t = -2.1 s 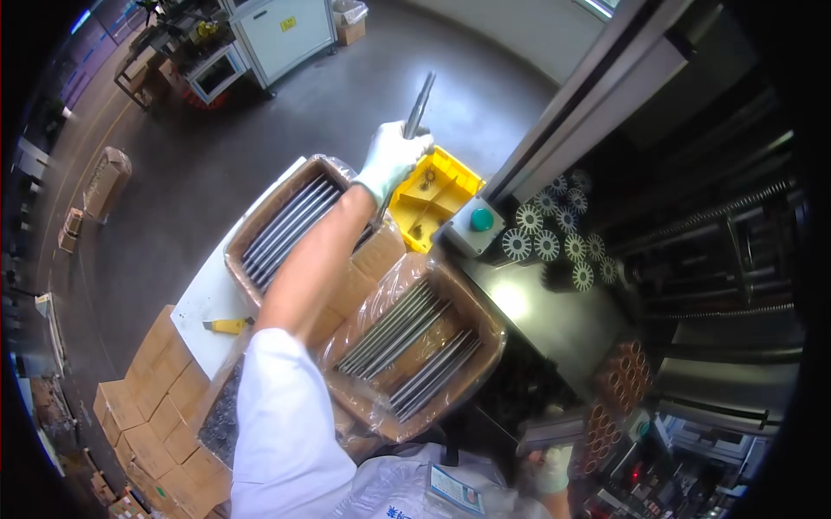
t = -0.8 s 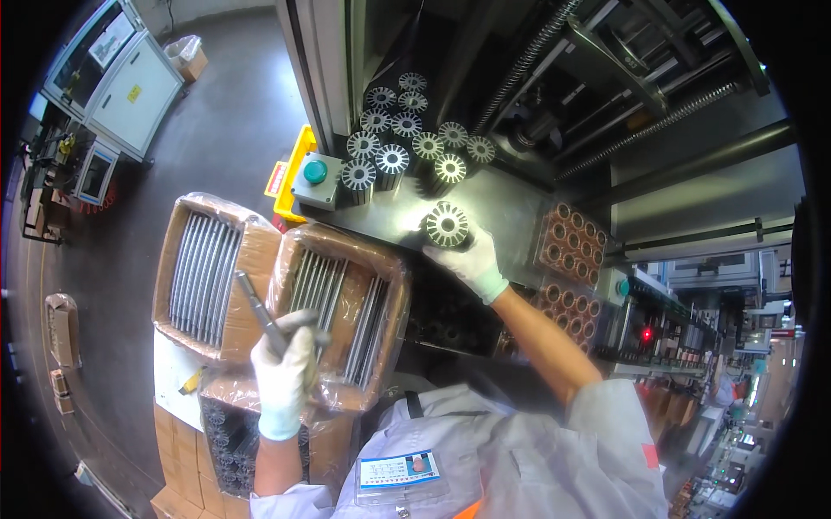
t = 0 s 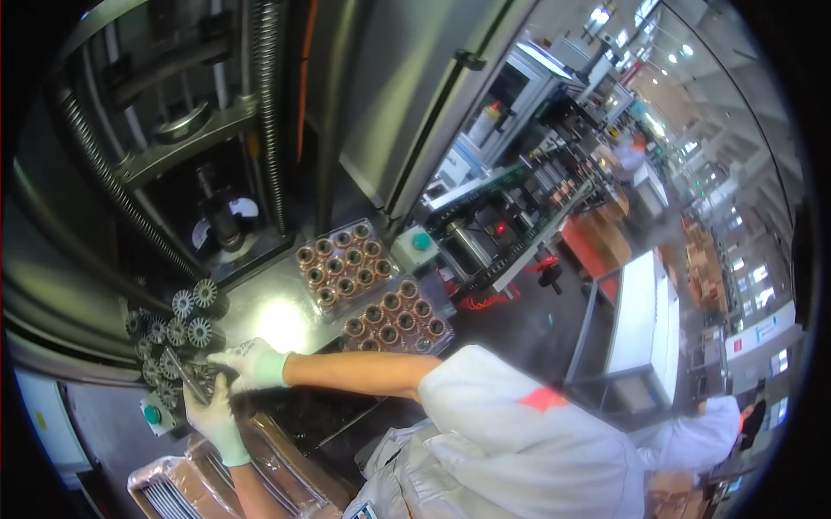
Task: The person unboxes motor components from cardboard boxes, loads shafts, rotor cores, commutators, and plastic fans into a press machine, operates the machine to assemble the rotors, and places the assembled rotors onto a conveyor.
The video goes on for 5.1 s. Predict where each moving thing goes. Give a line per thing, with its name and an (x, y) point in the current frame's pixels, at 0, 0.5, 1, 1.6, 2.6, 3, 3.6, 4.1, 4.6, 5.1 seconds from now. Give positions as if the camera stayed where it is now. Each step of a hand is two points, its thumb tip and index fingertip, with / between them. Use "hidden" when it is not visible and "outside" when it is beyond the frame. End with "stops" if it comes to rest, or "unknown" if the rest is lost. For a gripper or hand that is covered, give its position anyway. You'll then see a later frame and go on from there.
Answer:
steel shaft: (191, 383) (190, 368) (193, 362) (222, 463) (268, 460) hidden hidden hidden hidden hidden
slotted steel rotor core: (212, 376) (201, 375) (190, 373) stops
copper commutator: hidden hidden (260, 353) (260, 353) (260, 353) (260, 353) hidden hidden (194, 278) (216, 294)
assembled rotor with shaft: (219, 217) (219, 217) (219, 217) (219, 217) (219, 217) (228, 214) (214, 206) (272, 264) (535, 189) (517, 190)
black plastic fan: hidden hidden (251, 319) (228, 335) (232, 342) stops
left hand: (219, 377)/(196, 364) (207, 370)/(180, 360) (214, 368)/(177, 361) (230, 461)/(218, 443) (278, 461)/(266, 464) (270, 421)/(260, 404) (264, 364)/(259, 350) (224, 303)/(219, 298) (192, 282)/(195, 280) (214, 296)/(212, 296)
right hand: (235, 394)/(213, 355) (243, 363)/(237, 342) (246, 338)/(248, 321) (232, 344)/(221, 330) (243, 351)/(220, 326) (227, 240)/(241, 191) (207, 232)/(218, 197) (276, 297)/(279, 269) (524, 199)/(534, 187) (511, 197)/(513, 188)

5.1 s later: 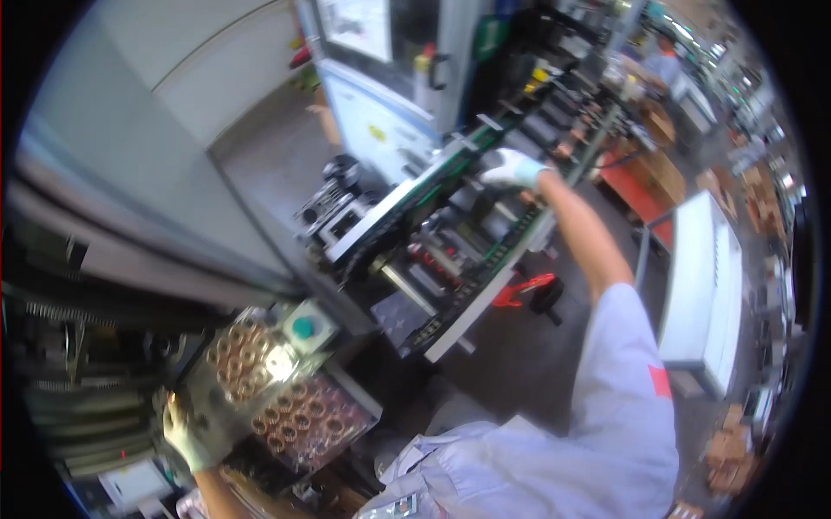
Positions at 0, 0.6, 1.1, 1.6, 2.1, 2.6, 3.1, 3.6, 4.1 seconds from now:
copper commutator: (173, 397) (149, 369) (154, 375) (151, 357) (170, 452) (158, 355) (164, 344) (171, 335) (172, 335)
left hand: (171, 400)/(174, 395) (150, 370)/(145, 369) (157, 379)/(153, 379) (152, 362)/(151, 364) (176, 457)/(175, 457) (163, 360)/(158, 360) (179, 333)/(172, 337) (181, 353)/(170, 335) (179, 351)/(171, 337)
right hand: (483, 179)/(493, 157) (394, 312)/(381, 283) (232, 465)/(218, 449) (251, 454)/(232, 430) (188, 352)/(185, 334) (188, 383)/(189, 366) (250, 434)/(251, 418) (253, 467)/(251, 455) (259, 479)/(259, 467)

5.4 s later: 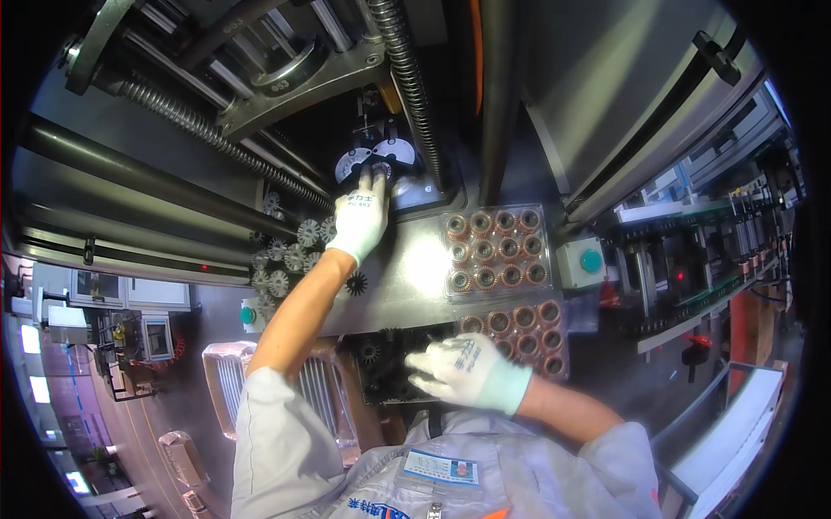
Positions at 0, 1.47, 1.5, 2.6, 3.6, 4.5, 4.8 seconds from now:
left hand: (380, 199)/(377, 168) (371, 166)/(377, 180) (372, 164)/(377, 179) (373, 171)/(378, 175) (384, 179)/(382, 172) (379, 185)/(370, 169) (367, 170)/(376, 178)
right hand: (417, 381)/(420, 367) (385, 169)/(397, 194) (384, 169)/(397, 194) (383, 168)/(388, 193) (394, 190)/(397, 188) (400, 192)/(391, 174) (394, 191)/(397, 186)

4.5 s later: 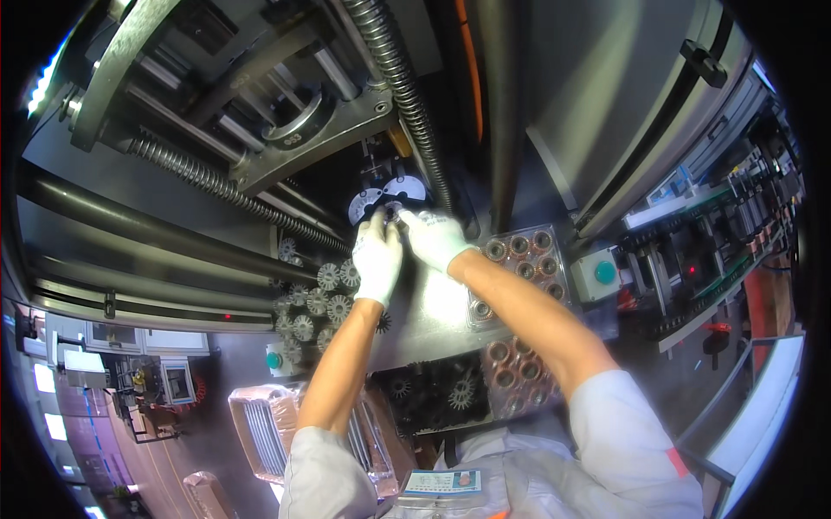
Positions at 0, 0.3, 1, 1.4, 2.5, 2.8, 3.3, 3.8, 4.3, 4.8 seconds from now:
copper commutator: (393, 211) (393, 212) (394, 211) (398, 209) (396, 211) (406, 230) (436, 285) (514, 411) (538, 461) (510, 480)
left hand: (391, 224)/(381, 208) (377, 210)/(387, 217) (383, 208)/(387, 215) (383, 210)/(394, 213) (403, 223)/(396, 214) (398, 216)/(386, 209) (416, 279)/(423, 294) (483, 420)/(504, 414) (518, 476)/(536, 452) (494, 494)/(511, 464)
right hand: (412, 228)/(401, 211) (406, 228)/(409, 222) (402, 229)/(402, 217) (405, 205)/(418, 221) (415, 230)/(425, 245) (485, 265)/(483, 276) (493, 345)/(494, 276) (514, 432)/(509, 386) (547, 475)/(539, 442) (522, 496)/(505, 462)

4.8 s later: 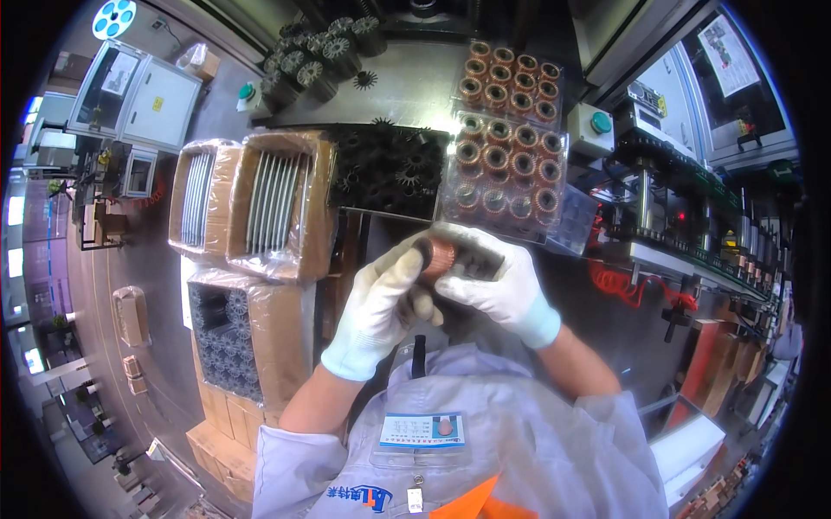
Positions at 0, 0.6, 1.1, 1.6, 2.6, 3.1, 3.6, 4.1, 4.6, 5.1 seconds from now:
copper commutator: (434, 256) (392, 265) (379, 267) (378, 270) (387, 272) (395, 262) (389, 259) (400, 260) (401, 259) (410, 262)
left hand: (409, 253)/(440, 246) (372, 265)/(389, 254) (360, 263)/(377, 266) (346, 256)/(378, 276) (356, 247)/(395, 272) (357, 246)/(408, 272) (352, 246)/(398, 262) (338, 251)/(401, 245) (362, 252)/(402, 235) (367, 251)/(400, 257)
right hand: (441, 289)/(437, 229) (404, 285)/(392, 243) (394, 286)/(379, 251) (389, 277)/(385, 263) (395, 290)/(396, 254) (409, 260)/(398, 246) (400, 269)/(395, 240) (392, 295)/(408, 247) (400, 297)/(412, 265) (407, 300)/(416, 277)

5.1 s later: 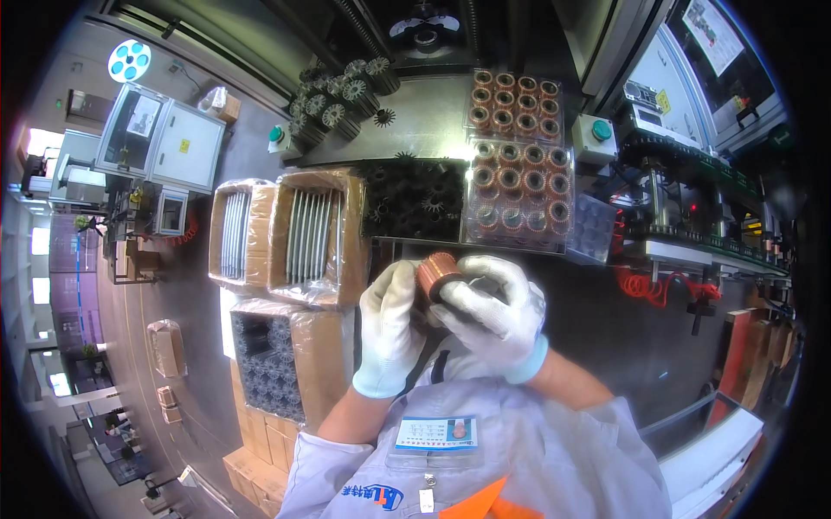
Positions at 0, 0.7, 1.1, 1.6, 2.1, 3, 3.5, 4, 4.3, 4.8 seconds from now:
copper commutator: (439, 276) (459, 275) (462, 276) (466, 275) (477, 270) (410, 297) (354, 337) hidden hidden hidden
left hand: (401, 269)/(430, 274) (472, 312)/(448, 252) (457, 310)/(449, 249) (447, 305)/(453, 257) (474, 298)/(469, 260) (411, 297)/(411, 300) (360, 330)/(356, 336) (351, 330)/(347, 333) (348, 330)/(343, 336) (373, 320)/(369, 327)
right hand: (439, 311)/(445, 288) (461, 316)/(465, 295) (466, 322)/(469, 301) (485, 331)/(493, 307) (500, 316)/(508, 283) (466, 325)/(465, 319) (505, 318)/(502, 313) (502, 315)/(501, 311) (490, 322)/(489, 317) (507, 326)/(506, 319)

